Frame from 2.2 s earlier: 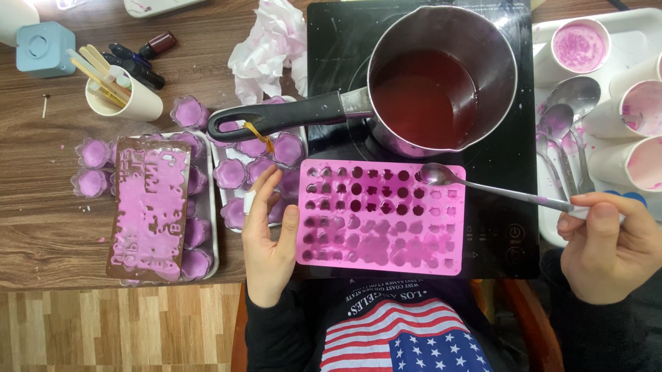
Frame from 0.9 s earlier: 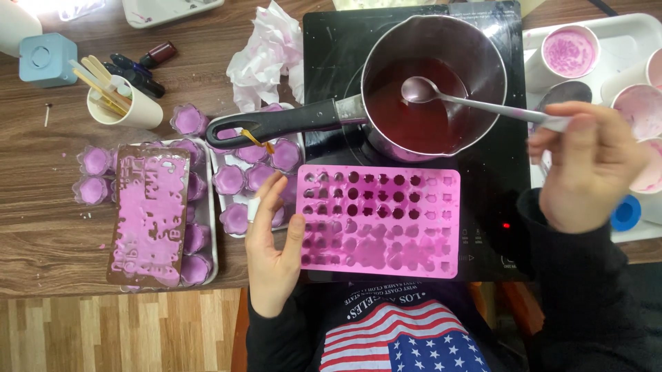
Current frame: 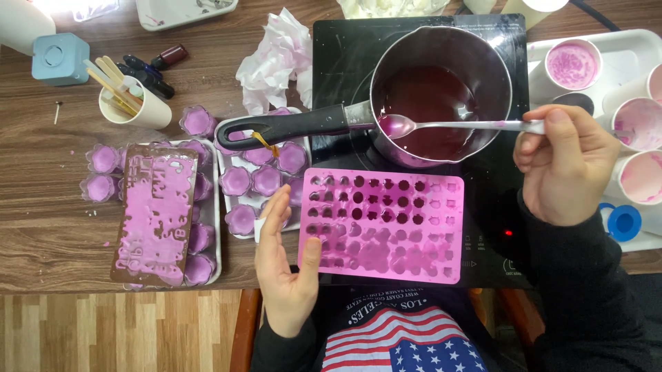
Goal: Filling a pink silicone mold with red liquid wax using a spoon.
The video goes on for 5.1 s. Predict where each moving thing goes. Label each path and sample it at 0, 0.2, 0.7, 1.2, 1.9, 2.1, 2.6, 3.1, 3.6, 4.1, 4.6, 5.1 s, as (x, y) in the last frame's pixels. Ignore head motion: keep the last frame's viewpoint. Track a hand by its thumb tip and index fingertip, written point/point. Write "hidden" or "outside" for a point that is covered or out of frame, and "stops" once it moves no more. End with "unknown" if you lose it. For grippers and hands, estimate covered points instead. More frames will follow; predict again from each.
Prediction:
long-handled metal spoon: (465, 125) (476, 123) (506, 140) (523, 200) (513, 216) (516, 218) (519, 221) (536, 186) (485, 103) (458, 127) (477, 125) (531, 159)
left hand: (319, 235)/(285, 195) (336, 252)/(280, 199) (406, 274)/(357, 204) (426, 265)/(382, 195) (427, 265)/(384, 194) (427, 265)/(382, 194) (424, 265)/(379, 195) (418, 266)/(369, 196) (414, 263)/(366, 194) (412, 263)/(367, 194) (420, 265)/(378, 194) (421, 262)/(375, 190)
right hand: (554, 115)/(531, 126) (581, 117)/(553, 131) (621, 143)/(590, 160) (634, 194)/(603, 207) (612, 208)/(585, 223) (617, 211)/(590, 225) (624, 217)/(599, 233) (658, 171)/(627, 192) (567, 110)/(542, 115) (537, 106)/(512, 121) (581, 121)/(554, 135) (656, 159)/(623, 175)

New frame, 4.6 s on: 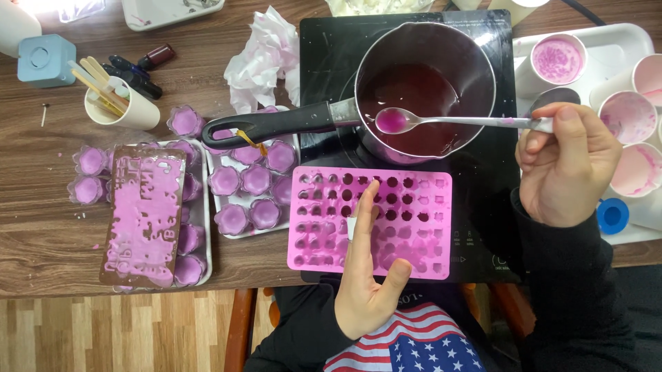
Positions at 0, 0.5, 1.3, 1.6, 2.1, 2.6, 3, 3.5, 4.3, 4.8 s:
long-handled metal spoon: (465, 121) (520, 154) (502, 194) (504, 194) (506, 196) (507, 201) (523, 183) (473, 94) (463, 112) (484, 114)
right hand: (567, 115)/(541, 130) (642, 152)/(609, 169) (595, 189)/(572, 203) (599, 190)/(575, 204) (605, 192)/(580, 207) (609, 204)/(586, 214) (641, 174)/(610, 193) (558, 100)/(536, 107) (567, 96)/(538, 112) (595, 106)/(565, 122)

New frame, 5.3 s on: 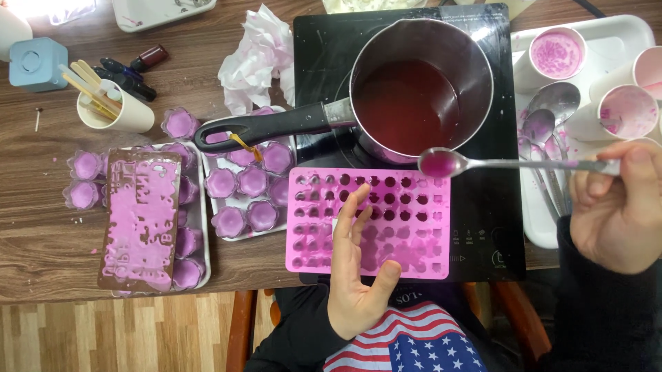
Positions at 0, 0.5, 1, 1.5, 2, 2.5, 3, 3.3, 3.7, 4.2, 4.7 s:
long-handled metal spoon: (519, 163) (505, 190) (505, 186) (506, 187) (509, 190) (504, 203) (529, 177) (504, 106) (450, 114) (457, 110) (479, 111)
left hand: (398, 261)/(354, 193) (395, 260)/(349, 195) (397, 259)/(355, 193) (397, 259)/(357, 193) (397, 260)/(354, 192) (396, 260)/(351, 193) (394, 259)/(345, 193) (394, 262)/(344, 195) (394, 261)/(343, 195) (393, 261)/(341, 195) (399, 261)/(348, 194)
right hand: (643, 155)/(608, 175) (602, 184)/(577, 197) (600, 185)/(576, 199) (605, 188)/(580, 201) (611, 203)/(586, 209) (614, 231)/(595, 216) (656, 182)/(620, 195) (631, 124)/(595, 130) (517, 95)/(498, 110) (559, 96)/(533, 114) (589, 101)/(560, 123)

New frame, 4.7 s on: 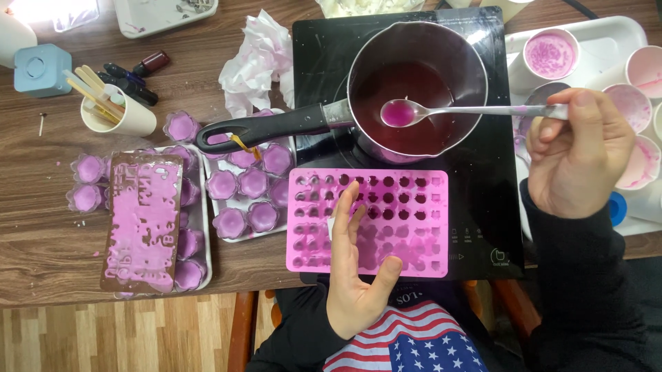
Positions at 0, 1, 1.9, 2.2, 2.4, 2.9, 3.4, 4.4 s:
long-handled metal spoon: (475, 110) (506, 201) (512, 206) (517, 208) (518, 211) (529, 186) (488, 83) (465, 104)
left hand: (398, 257)/(347, 192) (411, 255)/(363, 187) (411, 257)/(360, 188) (410, 257)/(360, 188) (409, 257)/(359, 188) (408, 256)/(357, 187) (403, 256)/(353, 187) (402, 258)/(350, 188)
right hand: (582, 98)/(555, 119) (604, 192)/(578, 204) (616, 198)/(591, 214) (624, 205)/(598, 218) (626, 211)/(600, 223) (646, 168)/(617, 189) (590, 87)/(563, 96) (570, 80)/(543, 103)

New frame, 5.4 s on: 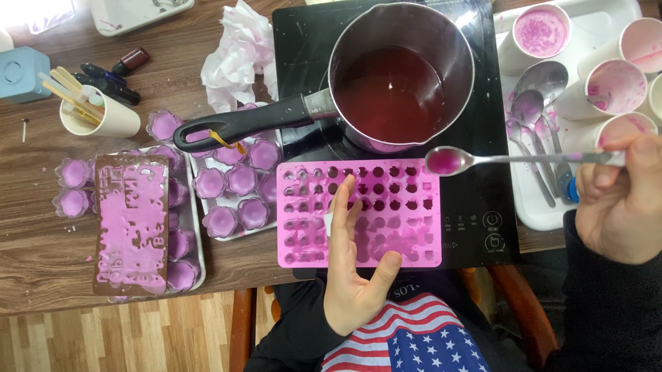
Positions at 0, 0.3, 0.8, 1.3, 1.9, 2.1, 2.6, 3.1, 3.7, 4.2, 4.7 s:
long-handled metal spoon: (524, 158) (507, 174) (508, 178) (513, 180) (514, 181) (515, 182) (514, 191) (497, 214) (488, 222) (490, 220) (530, 115)
left hand: (397, 254)/(343, 186) (397, 252)/(344, 185) (397, 251)/(344, 184) (397, 251)/(344, 184) (397, 252)/(343, 185) (397, 252)/(343, 185) (405, 257)/(356, 187) (425, 269)/(376, 195) (422, 269)/(375, 197) (422, 269)/(373, 196) (418, 267)/(367, 193)
right hand: (644, 149)/(613, 168) (608, 162)/(583, 179) (607, 167)/(582, 185) (619, 171)/(595, 187) (624, 180)/(600, 189) (626, 177)/(602, 189) (629, 201)/(600, 207) (589, 235)/(580, 226) (558, 247)/(557, 239) (566, 244)/(562, 239) outside/(650, 193)

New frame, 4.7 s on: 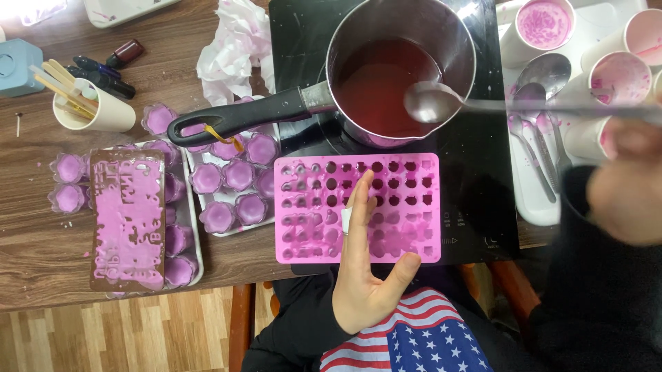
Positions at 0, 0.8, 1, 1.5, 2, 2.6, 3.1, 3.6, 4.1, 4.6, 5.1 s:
long-handled metal spoon: (528, 106) (433, 105) (434, 95) (458, 97) (471, 102) (515, 153) (505, 167) (509, 164) (511, 167) (513, 170) (515, 175)
right hand: outside/(648, 183) (496, 72)/(480, 91) (527, 67)/(503, 83) (563, 81)/(540, 98) (581, 83)/(556, 109) (643, 141)/(609, 162) (602, 166)/(578, 181) (612, 160)/(586, 177) (615, 169)/(591, 180) (619, 173)/(595, 184) (621, 197)/(600, 197)

